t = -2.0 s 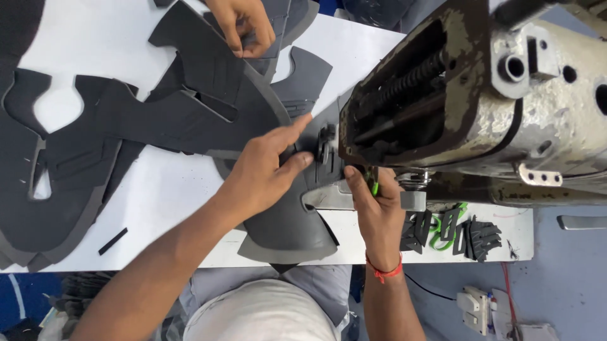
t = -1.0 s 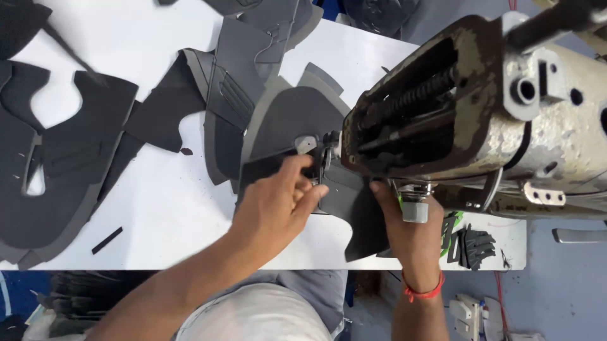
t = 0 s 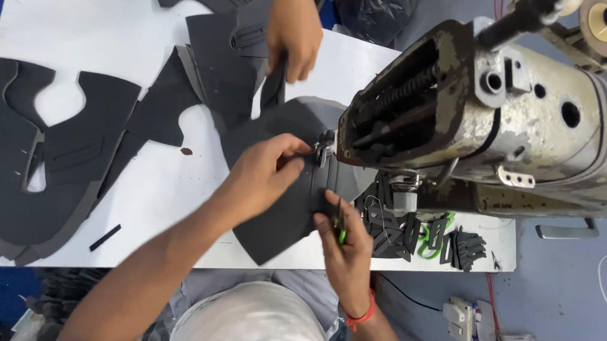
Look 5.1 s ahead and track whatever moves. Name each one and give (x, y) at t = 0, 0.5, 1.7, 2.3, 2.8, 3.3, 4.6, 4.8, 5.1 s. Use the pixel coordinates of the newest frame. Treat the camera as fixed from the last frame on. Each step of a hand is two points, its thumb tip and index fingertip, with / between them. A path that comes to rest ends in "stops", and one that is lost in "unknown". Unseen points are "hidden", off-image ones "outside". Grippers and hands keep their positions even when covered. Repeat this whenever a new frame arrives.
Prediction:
green-handled thread snips: (340, 224) (371, 196) hidden (414, 192) (415, 211) (437, 287) (373, 253) (372, 250) (366, 250)
dark grey shoe upper: (299, 175) (296, 160) (279, 125) stops
dark grey shoe upper: (55, 159) (55, 159) (55, 159) (30, 145) (135, 255) (318, 256) (320, 242) stops
small black slotted patch: hidden hidden hidden (365, 190) (379, 195) (412, 231) (317, 229) stops
left hand: (303, 167)/(305, 158) (304, 182)/(299, 131) (207, 104)/(206, 79) (10, 153)/outside (82, 283)/(80, 252) (318, 232)/(316, 207) (316, 225)/(320, 207) (316, 225)/(321, 212) (317, 227)/(319, 207)
right hand: (320, 216)/(330, 195) (348, 190)/(355, 171) (411, 133)/(409, 124) (389, 193)/(389, 192) (395, 213)/(397, 206) (417, 270)/(415, 261) (352, 252)/(349, 241) (350, 250)/(347, 240) (344, 249)/(342, 240)

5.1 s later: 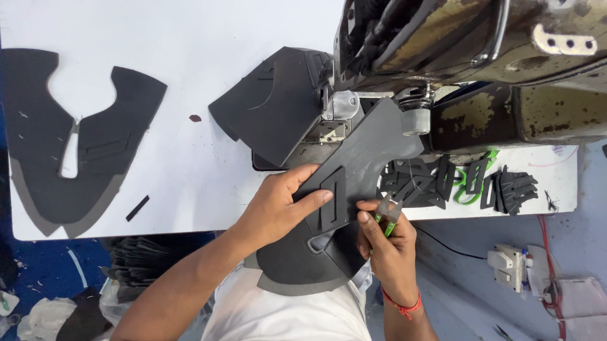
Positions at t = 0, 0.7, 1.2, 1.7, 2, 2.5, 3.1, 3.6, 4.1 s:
green-handled thread snips: (388, 215) (369, 214) (363, 197) (362, 175) (366, 170) (364, 158) (362, 138) (428, 172) (352, 244)
dark grey shoe upper: (332, 208) (330, 199) (318, 182) (303, 167) (303, 165) (301, 161) (299, 139) (318, 121) (321, 111)
small black slotted patch: (332, 198) (329, 192) (321, 175) (314, 156) (316, 153) (317, 144) (314, 113) (299, 93) (307, 86)
left hand: (329, 195)/(332, 175) (327, 188)/(324, 167) (321, 156)/(316, 151) (318, 128)/(308, 134) (320, 126)/(308, 129) (326, 129)/(310, 96) (322, 121)/(314, 70) (313, 125)/(298, 87) (316, 105)/(292, 83)
right hand: (364, 216)/(361, 207) (344, 217)/(345, 196) (335, 203)/(337, 181) (330, 180)/(335, 158) (333, 174)/(338, 153) (331, 162)/(339, 148) (336, 134)/(351, 126) (409, 147)/(416, 141) (331, 242)/(333, 235)

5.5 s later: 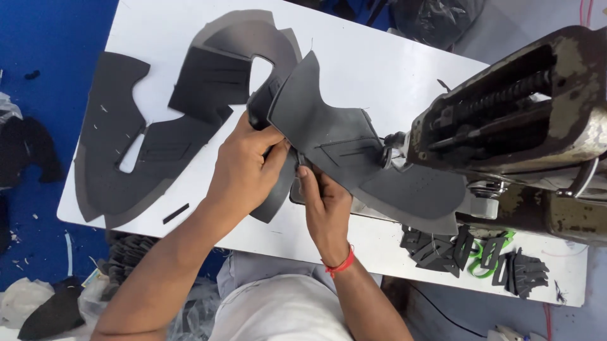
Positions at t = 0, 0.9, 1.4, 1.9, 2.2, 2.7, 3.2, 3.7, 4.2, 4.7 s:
green-handled thread snips: (303, 163) (416, 212) (421, 203) (417, 203) (416, 202) (445, 236) (426, 202) (428, 205) (427, 193) (440, 200)
dark grey shoe upper: (242, 81) (290, 74) stops
dark grey shoe upper: (356, 156) (361, 187) (367, 179) (378, 164) (376, 158) (327, 189) (350, 213) (364, 200) (363, 182) (349, 176)
small black slotted patch: (351, 153) (361, 164) (360, 177) (376, 159) (381, 146) (371, 183) (376, 187) (384, 177) (386, 150) hidden
left hand: (286, 143)/(291, 132) (373, 178)/(377, 149) (380, 186)/(378, 149) (388, 177)/(387, 127) (376, 158)/(385, 117) (366, 232)/(352, 251) (369, 192)/(366, 148) (370, 183)/(371, 145) (375, 154)/(383, 114) (393, 132)/(418, 108)
right hand: (305, 170)/(298, 173) (389, 202)/(402, 178) (400, 193)/(402, 179) (394, 193)/(402, 174) (398, 184)/(393, 181) (434, 223)/(443, 203) (408, 197)/(412, 181) (406, 193)/(411, 185) (411, 180)/(410, 175) (449, 174)/(461, 155)

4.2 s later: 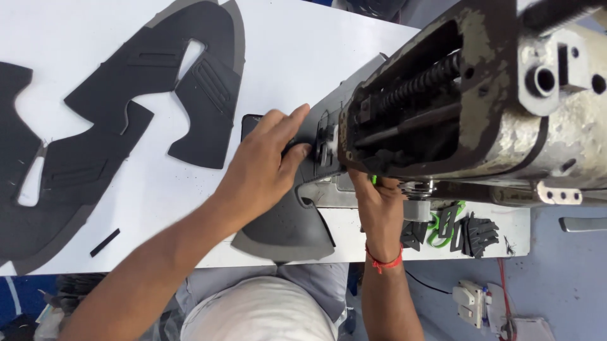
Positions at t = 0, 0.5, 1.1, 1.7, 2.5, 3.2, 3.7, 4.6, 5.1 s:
green-handled thread snips: (374, 180) (385, 188) (401, 200) (379, 218) (369, 211) (366, 193) hidden hidden (429, 220)
dark grey shoe upper: (303, 180) (287, 176) (303, 157) (311, 166) (296, 156) (300, 130) (302, 117) stops
dark grey shoe upper: (46, 170) (46, 170) (46, 170) (46, 170) (46, 170) (46, 170) (46, 170) (18, 155) (120, 191)
small black slotted patch: (322, 142) hidden hidden (338, 179) (325, 178) (326, 117) (330, 100) stops
left hand: (305, 152)/(307, 105) (322, 124)/(345, 95) (322, 191)/(313, 165) (311, 175)/(306, 172) (297, 179)/(303, 136) (300, 135)/(311, 88) (258, 128)/(243, 75) outside unknown
right hand: (356, 169)/(355, 163) (393, 157)/(401, 137) (380, 189)/(387, 184) (356, 212)/(376, 183) (346, 203)/(352, 179) (351, 181)/(353, 174) (370, 182)/(379, 180) (383, 179)/(391, 181) (410, 212)/(406, 196)

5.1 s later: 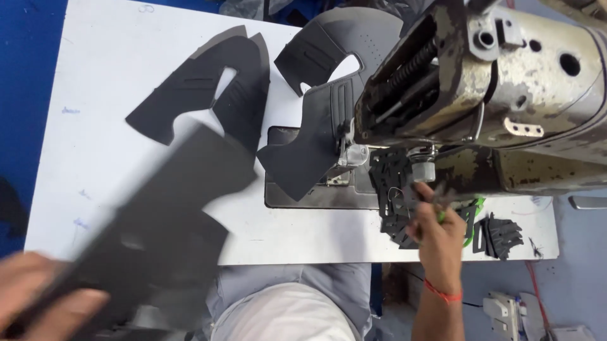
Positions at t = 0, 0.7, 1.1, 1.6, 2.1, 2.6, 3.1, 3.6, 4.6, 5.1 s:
green-handled thread snips: (440, 208) (446, 271) (385, 261) (400, 263) (395, 251) (382, 252) (373, 231) (367, 217) (379, 191) (378, 184)
dark grey shoe upper: (172, 200) (337, 246) (344, 244) (345, 244) (344, 243) (345, 241) (332, 221) (319, 210) (326, 197) (322, 184)
small black slotted patch: (410, 197) (417, 243) (348, 242) (342, 240) (342, 233) (345, 237) (336, 215) (327, 202) (336, 178) (336, 157)
right hand: (421, 202)/(417, 190) (423, 265)/(432, 251) (358, 259)/(370, 238) (375, 255)/(378, 243) (376, 249)/(371, 242) (359, 254)/(356, 237) (347, 234)/(348, 212) (339, 216)/(342, 196) (351, 192)/(367, 182) (354, 174)/(367, 170)

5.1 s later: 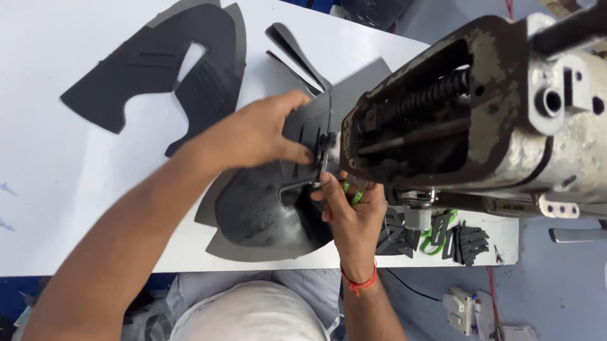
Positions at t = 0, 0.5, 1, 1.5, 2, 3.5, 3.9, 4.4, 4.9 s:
green-handled thread snips: (353, 191) (384, 295) (317, 272) (285, 234) (249, 191) (363, 214) (357, 206) (356, 185) (390, 227)
dark grey shoe upper: (294, 59) (294, 59) (294, 59) (205, 113) (132, 72) (175, 79) stops
dark grey shoe upper: (289, 180) (304, 149) (304, 150) (304, 150) (304, 150) (299, 189) (302, 176) (300, 155) (252, 181)
small black slotted patch: (308, 152) (289, 135) (286, 138) (286, 138) (286, 138) (300, 183) (303, 171) (303, 137) (309, 176)
left hand: (309, 164)/(311, 120) (298, 158)/(280, 133) (253, 147)/(243, 141) (236, 99)/(238, 97) (186, 152)/(193, 125) (315, 208)/(302, 154) (319, 193)/(305, 140) (302, 157)/(295, 102) (318, 259)/(300, 277)
right hand: (327, 177)/(342, 173) (360, 279)/(365, 271) (297, 275)/(298, 266) (318, 256)/(301, 259) (244, 206)/(248, 194) (342, 208)/(356, 180) (336, 201)/(347, 173) (336, 170)/(336, 177) (375, 207)/(380, 194)

